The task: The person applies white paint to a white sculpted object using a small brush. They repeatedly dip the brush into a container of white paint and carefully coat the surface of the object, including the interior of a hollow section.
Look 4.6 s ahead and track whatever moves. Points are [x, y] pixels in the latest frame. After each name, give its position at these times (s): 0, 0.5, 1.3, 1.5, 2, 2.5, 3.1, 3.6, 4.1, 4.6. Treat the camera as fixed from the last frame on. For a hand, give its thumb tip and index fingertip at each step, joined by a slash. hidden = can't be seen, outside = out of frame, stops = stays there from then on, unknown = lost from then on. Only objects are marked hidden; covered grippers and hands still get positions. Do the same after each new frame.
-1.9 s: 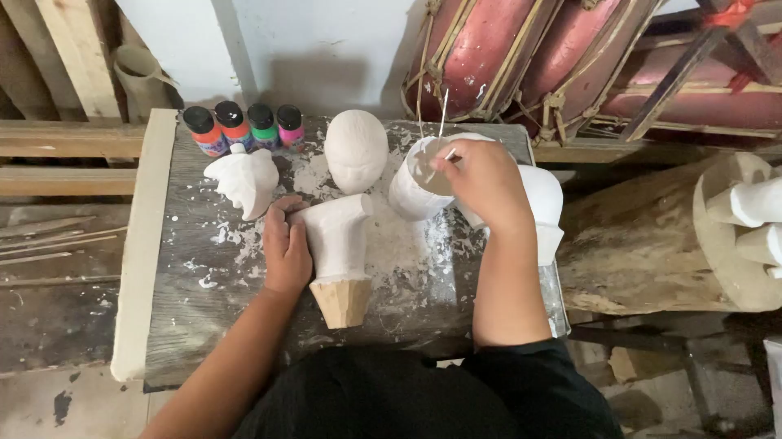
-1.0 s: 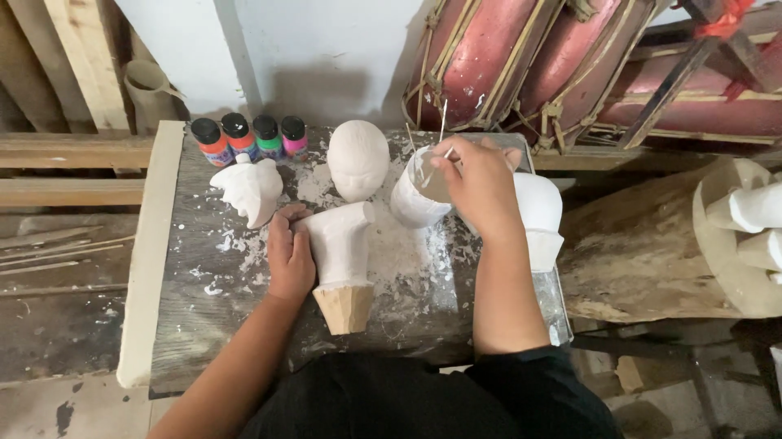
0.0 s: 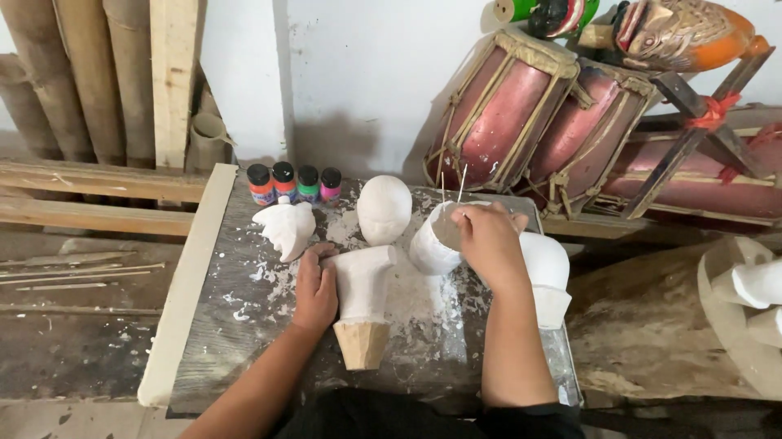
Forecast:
small paintbrush: [455, 217] [454, 224] [464, 214] [463, 213] [459, 224] [480, 216] [475, 229] [478, 232] [492, 225] [479, 228]
left hand: [327, 264]/[333, 248] [326, 264]/[331, 248] [326, 265]/[331, 247] [325, 263]/[331, 246] [326, 263]/[331, 247] [326, 263]/[331, 246] [327, 263]/[331, 247] [328, 263]/[331, 245] [327, 261]/[330, 245] [370, 243]/[325, 233]
right hand: [456, 219]/[454, 223] [455, 222]/[451, 230] [459, 212]/[455, 212] [456, 214]/[453, 212] [455, 223]/[449, 228] [495, 203]/[492, 203] [472, 221]/[469, 223] [481, 221]/[476, 220] [515, 218]/[508, 215] [525, 235]/[510, 234]

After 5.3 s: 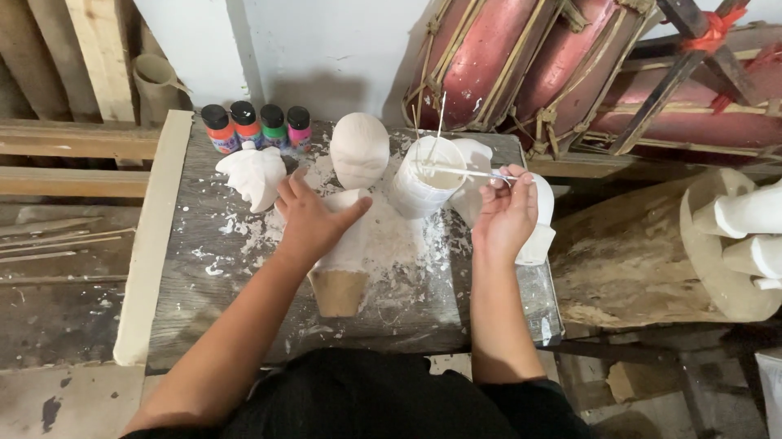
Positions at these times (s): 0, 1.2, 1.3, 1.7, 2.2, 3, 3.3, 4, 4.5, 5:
white puppet torso with wooden base: [341, 250] [354, 256] [361, 248] [355, 238] [360, 253] [344, 254] [344, 255] [355, 250] stops
small paintbrush: [479, 173] [477, 167] [478, 168] [477, 153] [480, 163] [449, 183] [409, 204] [431, 225] [412, 249] [403, 263]
left hand: [372, 207]/[304, 175] [347, 244]/[345, 171] [361, 274]/[339, 173] [360, 279]/[318, 173] [360, 211]/[316, 165] [309, 217]/[307, 174] [310, 223]/[305, 176] [349, 208]/[318, 167] [339, 202]/[300, 141] [339, 206]/[308, 145]
right hand: [530, 176]/[513, 167] [543, 183]/[514, 175] [545, 185]/[515, 177] [524, 173]/[512, 173] [501, 177]/[495, 170] [458, 193]/[456, 183] [424, 205]/[420, 197] [435, 227]/[434, 226] [409, 251]/[403, 253] [395, 261]/[392, 268]

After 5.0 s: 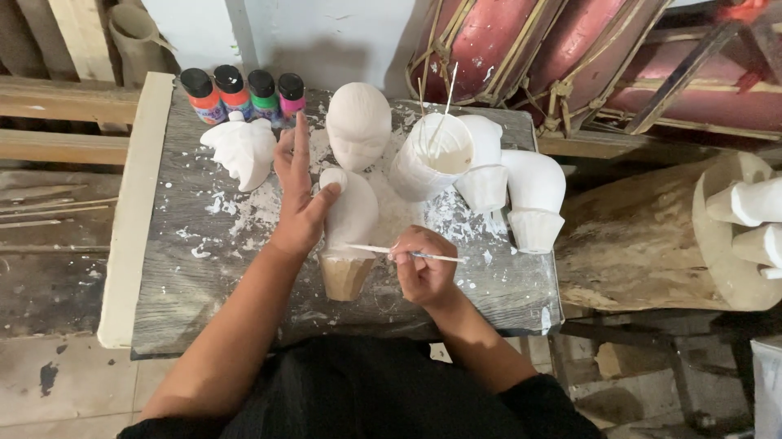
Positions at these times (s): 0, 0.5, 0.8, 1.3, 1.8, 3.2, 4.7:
small paintbrush: [404, 252] [402, 254] [400, 251] [402, 248] [403, 251] [406, 245] [409, 225]
right hand: [396, 251]/[392, 257] [394, 254]/[390, 259] [393, 253]/[389, 259] [393, 246]/[388, 255] [393, 250]/[390, 259] [401, 243]/[397, 255] [403, 222]/[395, 225]

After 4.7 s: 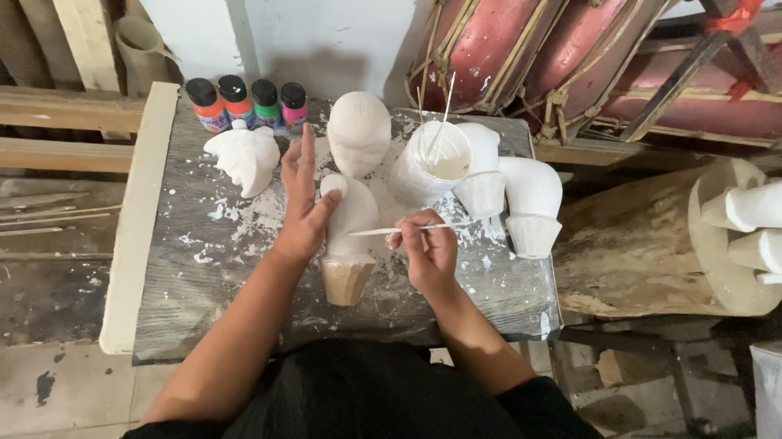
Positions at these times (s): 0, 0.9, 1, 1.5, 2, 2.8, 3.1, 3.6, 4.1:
small paintbrush: [409, 229] [421, 238] [420, 235] [513, 155] [448, 141] [480, 141] [466, 154] [424, 215] [423, 224]
right hand: [403, 226]/[396, 230] [419, 230]/[410, 237] [416, 229]/[407, 238] [542, 156]/[524, 152] [439, 157]/[445, 152] [474, 143]/[472, 139] [455, 155]/[456, 150] [441, 208]/[453, 216] [435, 217]/[446, 226]

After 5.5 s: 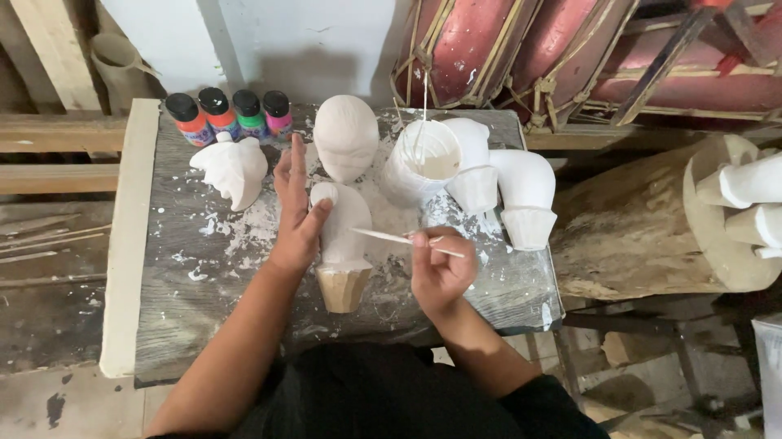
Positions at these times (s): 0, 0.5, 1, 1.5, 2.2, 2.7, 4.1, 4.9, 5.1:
small paintbrush: [409, 241] [418, 230] [414, 239] [396, 246] [447, 202] [434, 151] [433, 143] [440, 142] [446, 133]
left hand: [331, 205]/[296, 138] [331, 204]/[297, 139] [332, 206]/[298, 139] [330, 204]/[328, 165] [328, 204]/[329, 163] [326, 205]/[328, 168] [322, 204]/[300, 151] [309, 203]/[293, 151] [306, 205]/[292, 152]
right hand: [419, 238]/[427, 249] [432, 229]/[440, 240] [426, 236]/[435, 245] [401, 246]/[413, 258] [473, 200]/[499, 204] [426, 154]/[421, 153] [429, 150]/[423, 150] [430, 146]/[426, 145] [433, 134]/[424, 133]

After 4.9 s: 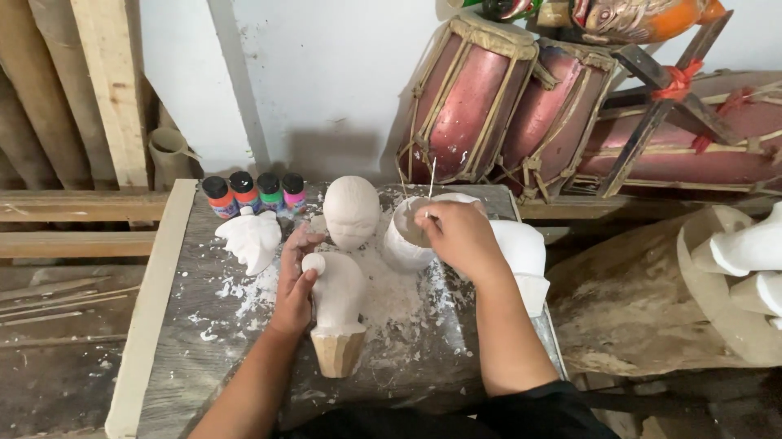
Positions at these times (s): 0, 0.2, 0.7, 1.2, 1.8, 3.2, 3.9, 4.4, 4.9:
small paintbrush: [428, 217] [431, 210] [426, 209] [428, 225] [433, 231] [463, 241] [418, 281] [385, 282] [381, 289]
right hand: [418, 221]/[415, 219] [420, 211]/[412, 209] [414, 210]/[409, 209] [424, 221]/[415, 218] [417, 236]/[413, 230] [441, 237]/[441, 235] [470, 277]/[459, 275] [430, 283]/[421, 277] [424, 291]/[416, 283]

